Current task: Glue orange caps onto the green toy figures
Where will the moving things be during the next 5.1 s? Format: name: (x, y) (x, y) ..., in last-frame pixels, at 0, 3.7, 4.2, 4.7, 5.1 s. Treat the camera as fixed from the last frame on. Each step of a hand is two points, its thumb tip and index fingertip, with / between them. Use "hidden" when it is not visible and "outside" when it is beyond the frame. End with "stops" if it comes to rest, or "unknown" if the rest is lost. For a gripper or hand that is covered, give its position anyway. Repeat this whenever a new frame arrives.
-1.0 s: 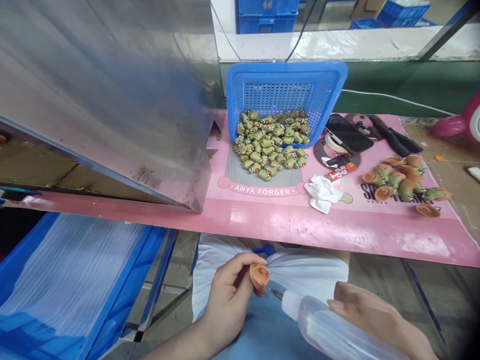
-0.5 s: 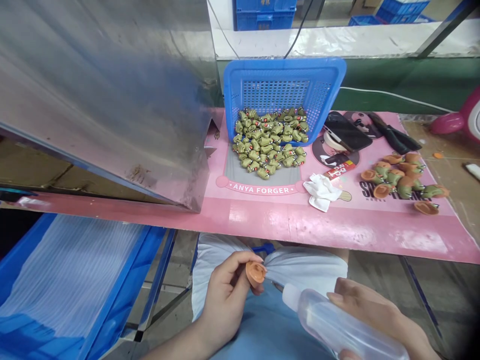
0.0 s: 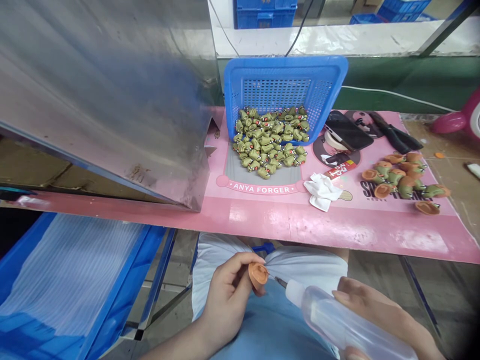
clear plastic glue bottle: (347, 324) (231, 191) stops
orange toy cap: (258, 275) hidden hidden (244, 258) (268, 272)
green toy figure: hidden hidden (258, 172) (275, 199) (289, 277)
right hand: (310, 317)/(330, 325) (237, 207)/(233, 188) (258, 172)/(261, 167) (279, 205)/(272, 192) (298, 290)/(288, 273)

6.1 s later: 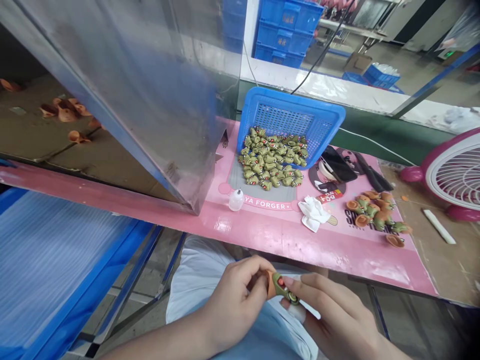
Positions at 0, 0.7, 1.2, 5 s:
orange toy cap: (270, 284) (273, 291) (274, 297) (265, 309)
green toy figure: (286, 288) (290, 298) (291, 305) (286, 322)
left hand: (266, 278)/(278, 280) (274, 273)/(276, 305) (276, 278)/(276, 308) (273, 291)/(266, 314)
right hand: (295, 299)/(284, 284) (299, 307)/(293, 290) (297, 313)/(292, 300) (290, 335)/(281, 316)

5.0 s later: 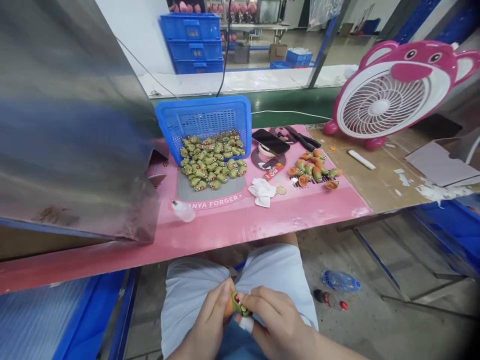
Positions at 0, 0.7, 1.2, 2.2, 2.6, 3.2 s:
orange toy cap: (229, 303) (231, 285) (236, 274) (238, 266) (240, 266) (239, 257)
green toy figure: (241, 305) (242, 285) (253, 275) (255, 268) (256, 270) (254, 263)
left hand: (231, 282)/(234, 306) (227, 264)/(236, 281) (229, 301)/(236, 274) (245, 272)/(240, 274) (246, 273)/(240, 275) (246, 263)/(241, 267)
right hand: (246, 315)/(235, 301) (250, 293)/(239, 281) (256, 284)/(249, 270) (255, 276)/(255, 271) (256, 277)/(257, 273) (255, 272)/(255, 267)

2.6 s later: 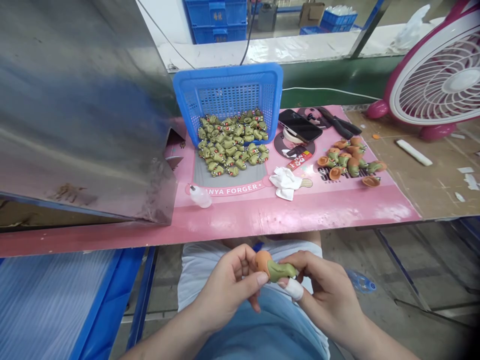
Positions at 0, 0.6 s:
orange toy cap: (262, 263) (261, 253)
left hand: (269, 272)/(261, 272) (269, 262)/(262, 264)

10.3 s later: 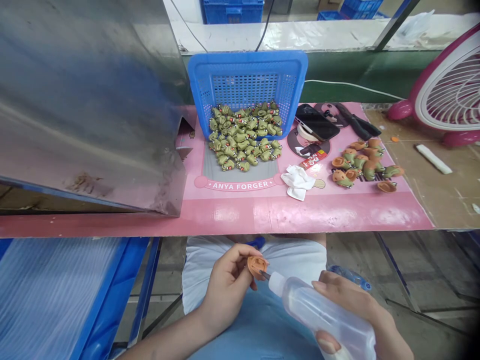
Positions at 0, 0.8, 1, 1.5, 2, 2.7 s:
clear plastic glue bottle: hidden (324, 313) (325, 313) (325, 307) stops
left hand: (258, 261)/(261, 259) (254, 258)/(257, 256) (254, 257)/(255, 254) (252, 258)/(252, 254) (252, 258)/(254, 256) (256, 260)/(257, 259)

